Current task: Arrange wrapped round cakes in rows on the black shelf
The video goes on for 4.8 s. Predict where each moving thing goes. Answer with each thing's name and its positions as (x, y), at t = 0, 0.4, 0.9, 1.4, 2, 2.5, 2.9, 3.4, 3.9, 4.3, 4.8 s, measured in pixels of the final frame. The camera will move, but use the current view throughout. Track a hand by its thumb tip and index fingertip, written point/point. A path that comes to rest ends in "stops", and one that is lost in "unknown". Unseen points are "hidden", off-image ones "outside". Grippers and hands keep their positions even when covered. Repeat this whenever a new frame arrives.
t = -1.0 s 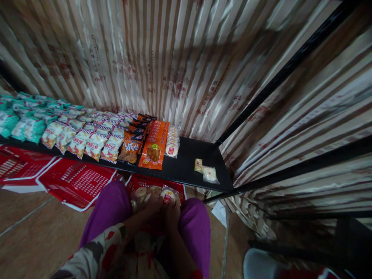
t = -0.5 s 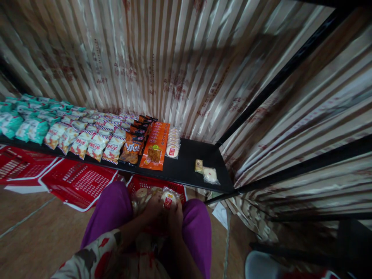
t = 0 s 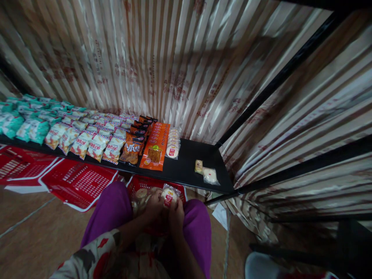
wrapped round white cake with red label: (169, 197) (171, 194) (172, 190) (173, 186) (175, 179) (176, 174) (176, 169) (176, 163) (175, 160) (174, 158) (173, 157)
left hand: (162, 197)/(165, 197) (164, 193)/(166, 192) (166, 190)/(168, 189) (166, 186)/(168, 184) (167, 180)/(169, 177) (167, 174)/(170, 173) (168, 169)/(170, 168) (168, 165)/(171, 162) (167, 162)/(170, 159) (166, 160)/(169, 157) (166, 159)/(168, 155)
right hand: (175, 199)/(173, 196) (177, 196)/(177, 193) (179, 193)/(178, 190) (180, 188)/(181, 185) (181, 180)/(181, 178) (181, 175)/(182, 172) (181, 171)/(182, 168) (181, 165)/(182, 163) (180, 162)/(181, 160) (179, 160)/(179, 158) (178, 159)/(179, 156)

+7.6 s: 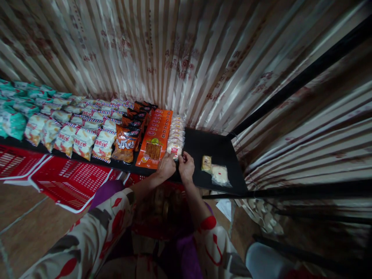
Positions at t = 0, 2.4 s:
left hand: (172, 161)/(175, 154) (161, 196)/(156, 191)
right hand: (181, 156)/(183, 152) (166, 197)/(166, 193)

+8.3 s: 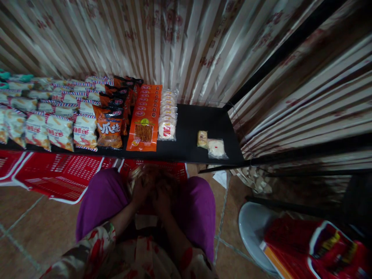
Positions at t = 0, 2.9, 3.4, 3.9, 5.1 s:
left hand: (151, 181)/(147, 177) (146, 185)/(146, 184) (146, 187)/(146, 186) (152, 193)/(151, 194) (151, 196)/(154, 190)
right hand: (156, 193)/(156, 184) (156, 188)/(152, 185) (160, 192)/(157, 193) (157, 194)/(155, 194) unknown

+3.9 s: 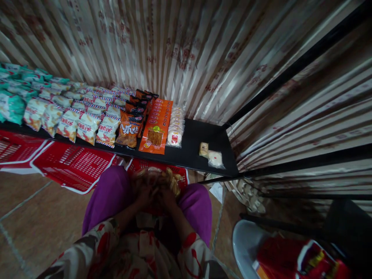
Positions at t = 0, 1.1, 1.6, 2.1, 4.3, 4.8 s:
left hand: (154, 194)/(153, 195) (154, 196)/(156, 191) (158, 196)/(159, 194) (160, 196)/(162, 196) unknown

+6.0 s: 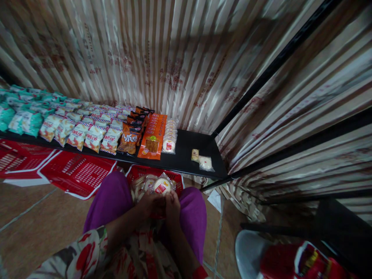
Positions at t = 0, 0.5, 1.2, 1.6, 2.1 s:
wrapped round white cake with red label: (162, 188) (165, 187) (164, 183) (165, 179) (169, 170)
left hand: (164, 195)/(163, 193) (164, 194)/(164, 193) (162, 187)/(160, 185) (161, 184)/(157, 180) (162, 174)/(163, 172)
right hand: (168, 194)/(166, 190) (173, 193)/(170, 186) (171, 187)/(170, 183) (171, 183)/(171, 179) (175, 172)/(175, 169)

